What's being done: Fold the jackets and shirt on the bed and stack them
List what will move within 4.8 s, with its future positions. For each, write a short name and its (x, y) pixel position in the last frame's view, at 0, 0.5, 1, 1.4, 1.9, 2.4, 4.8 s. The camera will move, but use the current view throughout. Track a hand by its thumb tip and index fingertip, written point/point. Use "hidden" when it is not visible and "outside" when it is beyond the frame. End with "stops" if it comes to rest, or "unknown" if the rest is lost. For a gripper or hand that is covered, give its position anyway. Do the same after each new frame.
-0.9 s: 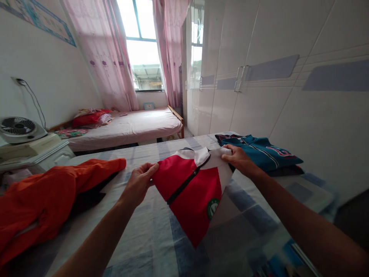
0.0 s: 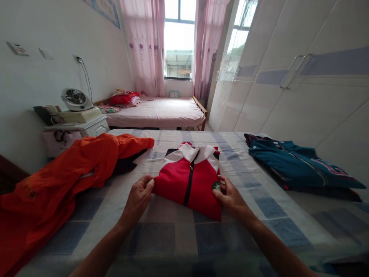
left hand: (157, 181)/(158, 184) (163, 174)/(162, 178) (171, 164)/(174, 157) (181, 171)/(180, 162) (179, 171)/(179, 163) (174, 198)/(189, 187) (160, 170)/(162, 168)
right hand: (214, 189)/(214, 177) (215, 152)/(213, 151) (206, 151)/(205, 139) (191, 164)/(192, 156) unknown

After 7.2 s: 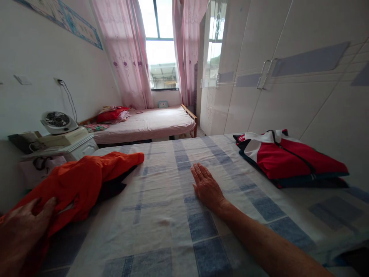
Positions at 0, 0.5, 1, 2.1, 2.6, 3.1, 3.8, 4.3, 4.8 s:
orange hooded jacket: hidden hidden (114, 179) (110, 189) (110, 189) (110, 189) (110, 189) (113, 192) (114, 193)
right hand: (194, 183)/(191, 168) (195, 184)/(189, 170) (194, 185)/(188, 174) (191, 191)/(184, 178) (192, 189)/(184, 184) (189, 196)/(180, 191) unknown

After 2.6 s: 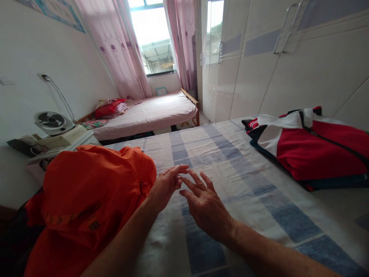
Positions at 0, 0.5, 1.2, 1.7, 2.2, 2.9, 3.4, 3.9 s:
orange hooded jacket: (92, 200) (92, 200) (92, 200) (96, 207) (97, 207) (85, 234) (155, 230) (208, 204)
left hand: (181, 168)/(189, 169) (186, 179)/(190, 183) (131, 186)/(136, 174) (98, 199)/(97, 188) (94, 203)/(96, 192) (46, 253)/(61, 251) outside (84, 245)/(85, 230)
right hand: (190, 199)/(180, 193) (186, 210)/(175, 205) unknown

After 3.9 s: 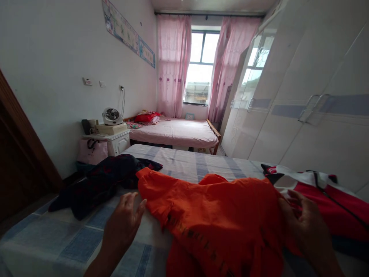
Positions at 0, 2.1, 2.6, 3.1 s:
orange hooded jacket: (222, 219) (203, 194) (193, 223) (193, 223)
right hand: (280, 198)/(286, 189) (300, 220)/(291, 210) (291, 235)/(271, 218) (238, 197)/(228, 207)

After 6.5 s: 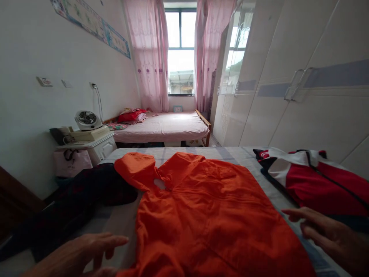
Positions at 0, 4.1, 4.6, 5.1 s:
orange hooded jacket: (205, 212) (168, 194) (175, 199) (183, 198)
right hand: (300, 224)/(286, 214) (220, 175)/(216, 171) (236, 167)/(240, 160) (231, 169)/(233, 166)

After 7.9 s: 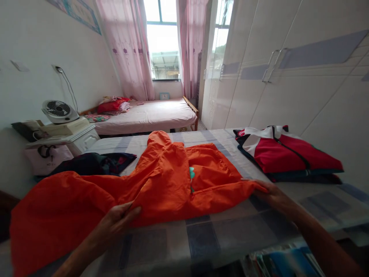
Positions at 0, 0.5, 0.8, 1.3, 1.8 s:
right hand: (252, 187)/(246, 184) (241, 173)/(240, 173) (234, 171)/(232, 166) (201, 163)/(199, 164) (177, 146)/(178, 145)

